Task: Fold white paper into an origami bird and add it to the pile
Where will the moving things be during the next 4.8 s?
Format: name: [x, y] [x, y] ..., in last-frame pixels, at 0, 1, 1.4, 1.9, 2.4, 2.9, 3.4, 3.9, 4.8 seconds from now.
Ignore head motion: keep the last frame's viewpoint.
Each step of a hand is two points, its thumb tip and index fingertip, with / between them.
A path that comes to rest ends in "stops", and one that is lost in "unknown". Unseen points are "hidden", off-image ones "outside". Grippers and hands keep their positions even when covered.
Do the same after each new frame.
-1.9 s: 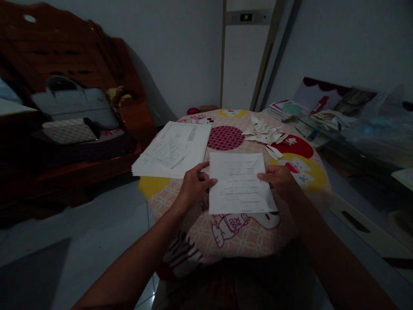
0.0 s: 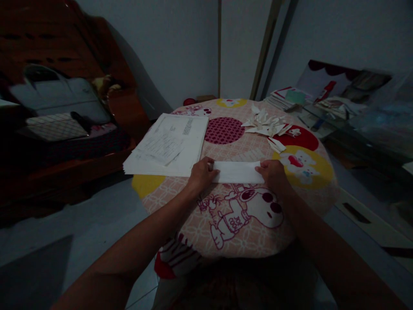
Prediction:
left hand: [217, 172]/[215, 164] [217, 171]/[212, 156] [217, 170]/[210, 155] [216, 171]/[212, 157] [221, 178]/[238, 171] [234, 186]/[244, 178] [235, 193]/[242, 177] [235, 193]/[240, 175] [225, 196]/[234, 185]
right hand: [256, 169]/[263, 174] [256, 167]/[259, 172] [256, 166]/[258, 172] [256, 167]/[258, 173] [256, 166]/[258, 171] [257, 165]/[261, 169] [249, 177]/[245, 177] [255, 183]/[255, 183] [252, 180]/[252, 180]

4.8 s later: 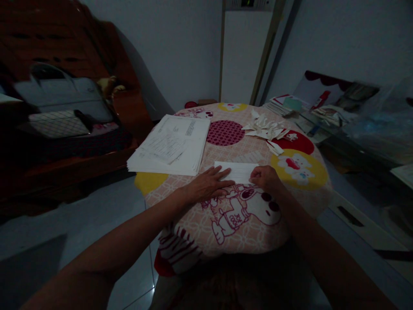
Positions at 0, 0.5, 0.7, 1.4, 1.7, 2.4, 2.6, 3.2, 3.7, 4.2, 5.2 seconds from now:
small white printed paper sheet: [237, 172] [237, 171] [236, 172] [237, 178] [237, 167] [240, 191] [239, 191] [238, 183] [237, 177] stops
left hand: [225, 195]/[234, 184] [211, 189]/[215, 186] [209, 182]/[213, 178] [222, 183]/[214, 157] [222, 180]/[223, 165] [216, 194]/[225, 193] [215, 199]/[230, 195] [217, 190]/[222, 191] [216, 177]/[208, 156] [215, 179]/[211, 158] [214, 178]/[211, 159]
right hand: [251, 180]/[251, 180] [252, 181]/[251, 180] [251, 173]/[249, 171] [245, 169]/[239, 167] [254, 160]/[253, 158] [260, 190]/[254, 188] [261, 194]/[251, 191] [261, 193]/[255, 193] [255, 180]/[255, 163] [256, 182]/[252, 180] [255, 181]/[253, 178]

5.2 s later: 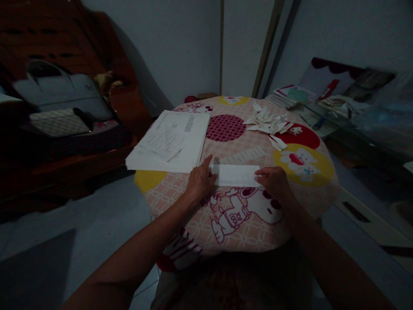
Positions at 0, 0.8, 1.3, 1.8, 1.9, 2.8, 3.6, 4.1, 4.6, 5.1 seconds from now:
small white printed paper sheet: [236, 176] [237, 175] [238, 175] [238, 175] [237, 175] [238, 175] [235, 175] [240, 177] [241, 174] [244, 171]
left hand: [214, 175]/[211, 156] [213, 175]/[216, 161] [216, 182]/[240, 181] [217, 184]/[240, 185] [215, 184]/[239, 187] [219, 185]/[239, 188] [200, 191]/[213, 190] [230, 189]/[230, 158] [239, 179]/[241, 161] [239, 162]/[242, 159]
right hand: [257, 177]/[254, 175] [256, 177]/[254, 174] [260, 176]/[257, 173] [249, 181]/[245, 182] [247, 183]/[245, 183] [255, 182]/[248, 178] [251, 186]/[245, 185] [254, 168]/[251, 162] [254, 160]/[252, 152] [260, 155]/[260, 148]

